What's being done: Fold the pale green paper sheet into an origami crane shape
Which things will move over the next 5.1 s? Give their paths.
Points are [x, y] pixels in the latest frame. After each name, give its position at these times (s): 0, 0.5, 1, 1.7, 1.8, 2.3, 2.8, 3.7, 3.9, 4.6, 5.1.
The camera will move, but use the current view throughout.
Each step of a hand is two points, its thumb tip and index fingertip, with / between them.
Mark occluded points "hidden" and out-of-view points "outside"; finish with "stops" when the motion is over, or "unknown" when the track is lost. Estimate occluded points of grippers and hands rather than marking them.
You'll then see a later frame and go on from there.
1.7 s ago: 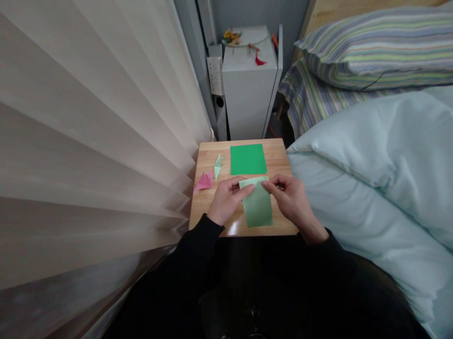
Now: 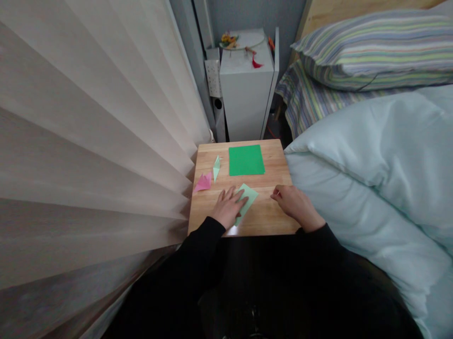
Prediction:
pale green paper sheet: [243, 202] [254, 209] [254, 208] [250, 208] [249, 209] [250, 193] [253, 200] [249, 197] [251, 198] [260, 200] [252, 198]
left hand: [236, 210]/[248, 199] [259, 218]/[252, 197] [255, 215]/[252, 195] [244, 211]/[243, 194] [244, 210]/[242, 192] [237, 208]/[243, 194] [247, 206]/[243, 189] [243, 216]/[245, 190] [245, 216]/[251, 200] [251, 189]/[251, 189] [245, 187]/[240, 188]
right hand: [273, 195]/[275, 197] [267, 205]/[265, 206] [263, 210]/[255, 197] [262, 210]/[252, 199] [258, 212]/[246, 203] [246, 206]/[239, 197] [256, 229]/[246, 224] [266, 207]/[259, 195] [267, 205]/[260, 195] [258, 184]/[257, 188] [255, 187]/[257, 192]

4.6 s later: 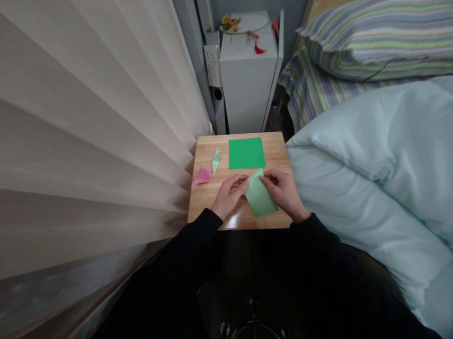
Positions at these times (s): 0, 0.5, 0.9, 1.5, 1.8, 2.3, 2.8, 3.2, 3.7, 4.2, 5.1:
pale green paper sheet: [260, 194] [252, 192] [249, 192] [250, 193] [249, 194] [248, 193] [251, 196] [246, 189] [246, 189] [244, 186] [245, 185]
left hand: [252, 182]/[251, 183] [245, 180]/[240, 181] [242, 177]/[236, 177] [241, 176]/[238, 178] [241, 176]/[237, 178] [237, 178]/[236, 172] [244, 201]/[249, 187] [243, 196]/[244, 180] [241, 202]/[243, 181] [242, 202]/[243, 182] [233, 193]/[242, 180]
right hand: [258, 177]/[258, 182] [255, 180]/[257, 185] [255, 181]/[258, 185] [255, 181]/[259, 185] [254, 182]/[259, 186] [251, 179]/[257, 187] [254, 184]/[255, 189] [255, 194]/[256, 193] [254, 198]/[259, 200] [245, 196]/[242, 199] [243, 207]/[237, 202]

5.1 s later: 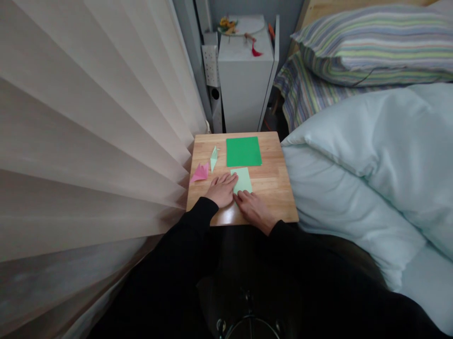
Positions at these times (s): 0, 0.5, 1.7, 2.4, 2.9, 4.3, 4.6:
left hand: [230, 190]/[238, 178] [234, 193]/[240, 178] [236, 191]/[236, 185] [234, 191]/[236, 179] [233, 199]/[236, 201] [251, 197]/[250, 181] [248, 192]/[242, 175]
right hand: [239, 203]/[234, 199] [247, 190]/[241, 180] [244, 198]/[238, 182] [245, 199]/[238, 182] [245, 194]/[238, 182] [240, 202]/[233, 188] [240, 199]/[235, 181]

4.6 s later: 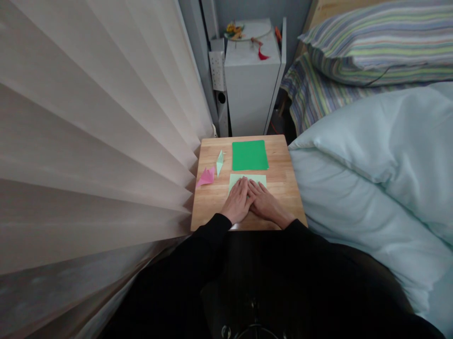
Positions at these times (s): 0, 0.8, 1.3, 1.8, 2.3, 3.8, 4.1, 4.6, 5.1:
pale green paper sheet: [248, 181] [248, 190] [247, 191] [248, 191] [248, 187] [246, 189] [249, 190] [253, 201] [254, 205]
left hand: [254, 197]/[249, 179] [245, 206]/[251, 190] [246, 208]/[252, 190] [244, 196]/[250, 189] [242, 204]/[250, 191] [252, 195]/[244, 186] [248, 201]/[249, 186] [251, 213]/[256, 197] [252, 218]/[256, 194]
right hand: [246, 203]/[241, 185] [254, 211]/[246, 189] [250, 209]/[246, 191] [252, 209]/[246, 187] [251, 197]/[250, 192] [255, 195]/[257, 196] [259, 196]/[263, 197] [259, 188]/[262, 194] [261, 191]/[262, 192]

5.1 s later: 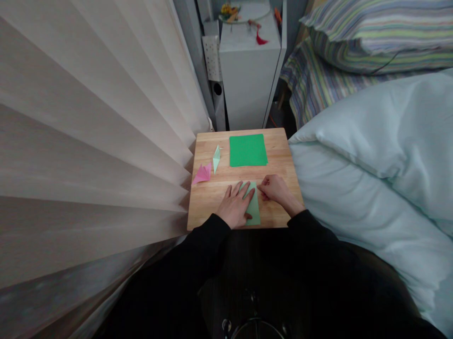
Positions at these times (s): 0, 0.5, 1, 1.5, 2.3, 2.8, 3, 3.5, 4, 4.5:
pale green paper sheet: [253, 202] [252, 203] [253, 204] [250, 196] stops
left hand: [251, 215]/[255, 191] [253, 214]/[256, 191] [253, 214]/[258, 191] [250, 204]/[252, 182] unknown
right hand: [260, 188]/[261, 189] [261, 189]/[261, 188] [261, 188]/[261, 188] [261, 190]/[261, 190] [263, 205]/[262, 204] [259, 200]/[262, 205] [254, 199]/[262, 203] [257, 200]/[262, 204] [258, 197]/[264, 197] [252, 195]/[258, 194]

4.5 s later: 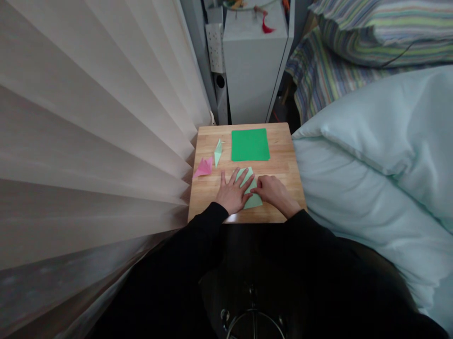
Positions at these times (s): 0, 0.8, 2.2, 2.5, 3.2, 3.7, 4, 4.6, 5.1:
pale green paper sheet: [251, 187] [247, 188] [249, 186] [251, 192] [268, 202] [254, 183] [252, 183] [246, 186] [247, 187]
left hand: [252, 193]/[255, 176] [249, 204]/[247, 176] [232, 170]/[230, 168] [236, 176]/[239, 177] [259, 220]/[271, 220] [247, 174]/[245, 160] [247, 170]/[245, 159] [248, 170]/[243, 166] [247, 170]/[244, 167]
right hand: [253, 190]/[259, 190] [244, 188]/[250, 189] [247, 215]/[248, 215] [263, 185]/[261, 189] [272, 170]/[274, 175] [253, 174]/[255, 178] [255, 171]/[256, 177] [251, 170]/[257, 176] [251, 170]/[258, 177]

